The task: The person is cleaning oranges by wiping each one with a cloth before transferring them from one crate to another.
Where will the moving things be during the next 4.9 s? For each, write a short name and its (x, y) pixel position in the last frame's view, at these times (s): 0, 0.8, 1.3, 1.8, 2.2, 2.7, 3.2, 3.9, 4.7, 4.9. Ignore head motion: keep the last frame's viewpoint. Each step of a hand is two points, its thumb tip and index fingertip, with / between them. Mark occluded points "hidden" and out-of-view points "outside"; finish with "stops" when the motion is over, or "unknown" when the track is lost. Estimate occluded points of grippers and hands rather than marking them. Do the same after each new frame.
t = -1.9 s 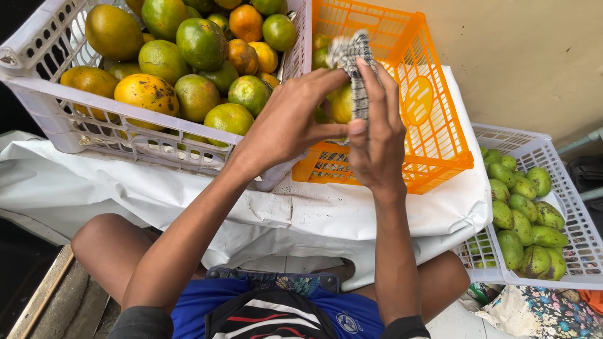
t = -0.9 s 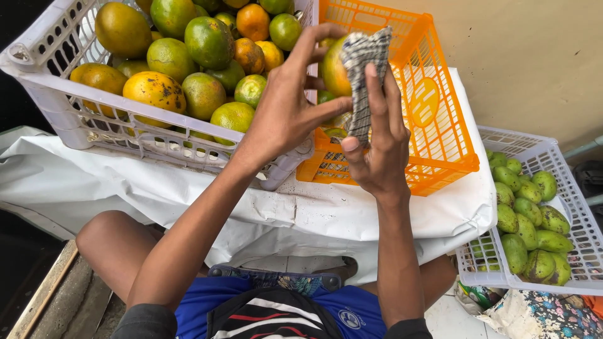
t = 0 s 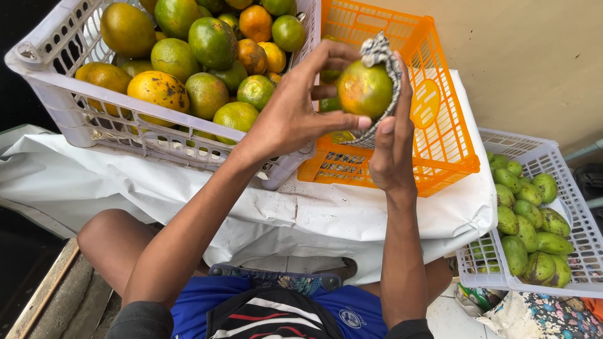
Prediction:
green-yellow orange: (365, 89) (362, 85) (349, 88) (350, 80) (352, 69) (351, 85) (353, 92) (351, 56) (368, 105) (341, 66)
checkered cloth: (383, 64) (384, 65) (363, 74) (362, 77) (372, 69) (369, 77) (365, 77) (375, 69) (379, 75) (361, 75)
left hand: (366, 127)/(360, 64) (366, 122)/(362, 54) (354, 110)/(360, 44) (341, 111)/(352, 48) (364, 109)/(355, 42) (356, 116)/(357, 52) (357, 120)/(357, 59) (355, 87)/(341, 40) (366, 134)/(367, 78) (348, 103)/(349, 29)
right hand: (392, 120)/(396, 60) (365, 128)/(389, 68) (345, 140)/(367, 72) (344, 138)/(351, 76) (356, 134)/(388, 63) (353, 151)/(368, 85) (352, 142)/(374, 72) (341, 129)/(384, 75) (366, 139)/(394, 67) (331, 151)/(366, 77)

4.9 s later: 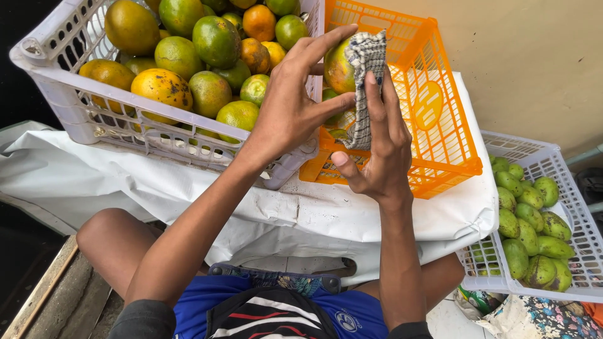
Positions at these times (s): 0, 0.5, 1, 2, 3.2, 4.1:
green-yellow orange: (346, 66) (348, 61) (354, 68) (384, 98) (372, 90) (373, 112)
checkered cloth: (366, 75) (361, 79) (376, 73) (401, 80) (394, 75) (382, 73)
left hand: (352, 104)/(354, 30) (345, 103)/(351, 32) (365, 103)/(352, 42) (371, 103)/(375, 67) (367, 112)/(367, 75) (370, 135)/(364, 103)
right hand: (334, 151)/(371, 78) (335, 145)/(350, 84) (352, 140)/(387, 75) (366, 122)/(413, 78) (361, 112)/(406, 79) (367, 137)/(399, 76)

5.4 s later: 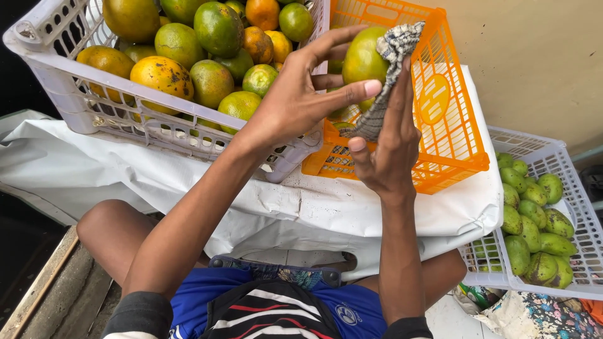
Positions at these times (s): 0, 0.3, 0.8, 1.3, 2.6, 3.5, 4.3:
green-yellow orange: (368, 58) (384, 99) (377, 108) (374, 110) (368, 50) (360, 59) (375, 97)
checkered cloth: (394, 66) (399, 63) (386, 75) (385, 75) (393, 72) (392, 73) (395, 68)
left hand: (374, 95)/(370, 30) (379, 130)/(381, 71) (378, 134)/(377, 72) (372, 133)/(376, 67) (376, 89)/(369, 25) (374, 105)/(365, 29) (371, 136)/(376, 65)
right hand: (358, 136)/(402, 70) (393, 136)/(418, 66) (385, 136)/(397, 71) (395, 129)/(392, 68) (383, 134)/(405, 68) (382, 134)/(397, 72) (400, 125)/(399, 72)

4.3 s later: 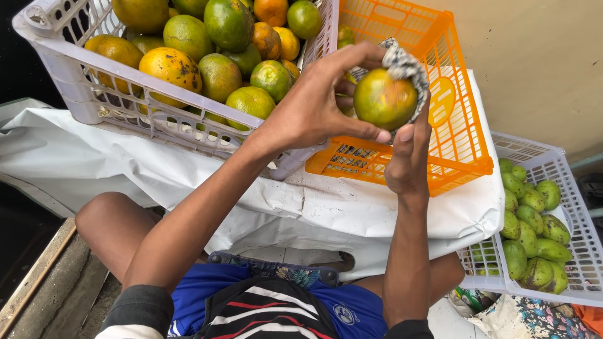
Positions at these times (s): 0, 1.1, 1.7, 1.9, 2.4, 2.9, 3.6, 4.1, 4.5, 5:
green-yellow orange: (385, 98) (378, 102) (404, 96) (388, 68) (382, 71) (391, 81) (379, 44) (384, 64) (403, 76) (405, 77)
checkered cloth: (406, 70) (400, 78) (427, 70) (411, 71) (388, 71) (413, 62) (393, 73) (412, 46) (428, 49) (398, 38)
left hand: (380, 137)/(388, 67) (399, 120)/(374, 81) (389, 124)/(401, 79) (387, 105)/(384, 46) (366, 109)/(374, 44) (384, 114)/(388, 47) (374, 94)/(372, 13) (389, 104)/(376, 47) (394, 120)/(398, 35) (398, 119)/(400, 40)
right hand: (410, 127)/(409, 74) (349, 118)/(423, 74) (390, 125)/(461, 76) (390, 109)/(432, 75) (371, 135)/(395, 70) (416, 113)/(431, 57) (393, 136)/(416, 78) (425, 111)/(426, 51) (437, 125)/(445, 64) (469, 99)/(400, 71)

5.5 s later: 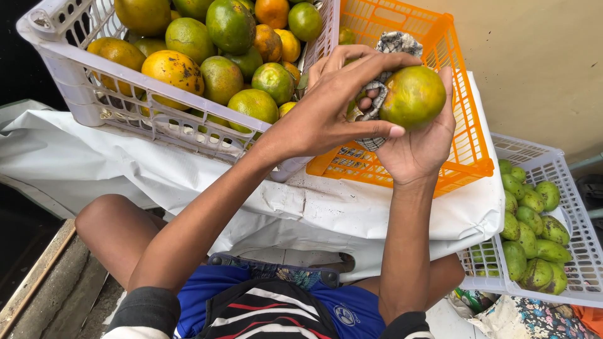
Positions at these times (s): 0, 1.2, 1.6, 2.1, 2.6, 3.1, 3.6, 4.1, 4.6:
green-yellow orange: (413, 96) (376, 66) (383, 90) (382, 85) (384, 88) (393, 102) (390, 103) (373, 92) (385, 94)
checkered cloth: (388, 64) (414, 52) (396, 55) (403, 51) (397, 52) (411, 62) (398, 67) (386, 58) (403, 55)
left hand: (398, 142)/(414, 68) (389, 98)/(375, 30) (382, 124)/(375, 53) (380, 122)/(376, 47) (380, 123)/(380, 53) (382, 138)/(391, 54) (384, 133)/(385, 71) (376, 115)/(376, 69) (388, 130)/(381, 64)
right hand: (447, 73)/(398, 65) (417, 105)/(422, 55) (437, 97)/(405, 46) (427, 94)/(404, 56) (429, 102)/(410, 48) (422, 117)/(431, 58) (436, 107)/(404, 59) (386, 113)/(382, 55) (424, 104)/(413, 47)

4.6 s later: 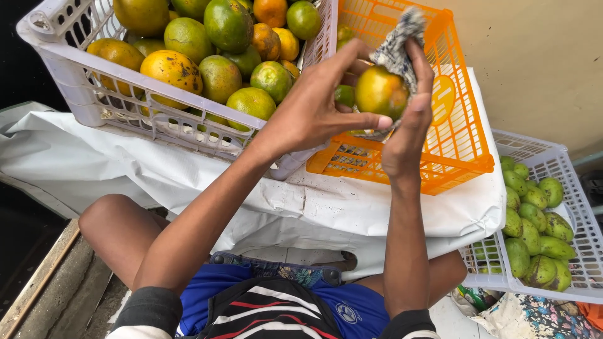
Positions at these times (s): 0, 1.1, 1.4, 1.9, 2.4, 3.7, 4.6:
green-yellow orange: (382, 92) (389, 81) (380, 75) (379, 80) (373, 91) (393, 62) (378, 95)
checkered cloth: (399, 52) (415, 51) (409, 52) (403, 55) (386, 57) (425, 58) (386, 63)
left hand: (385, 128)/(377, 62) (387, 117)/(395, 34) (391, 107)/(381, 47) (389, 112)/(373, 51) (375, 114)/(382, 49) (387, 103)/(383, 49) (385, 119)/(373, 90)
right hand: (421, 101)/(410, 45) (425, 109)/(430, 47) (402, 117)/(429, 46) (399, 128)/(419, 59) (384, 123)/(386, 57) (382, 96)/(430, 68) (407, 122)/(387, 56)

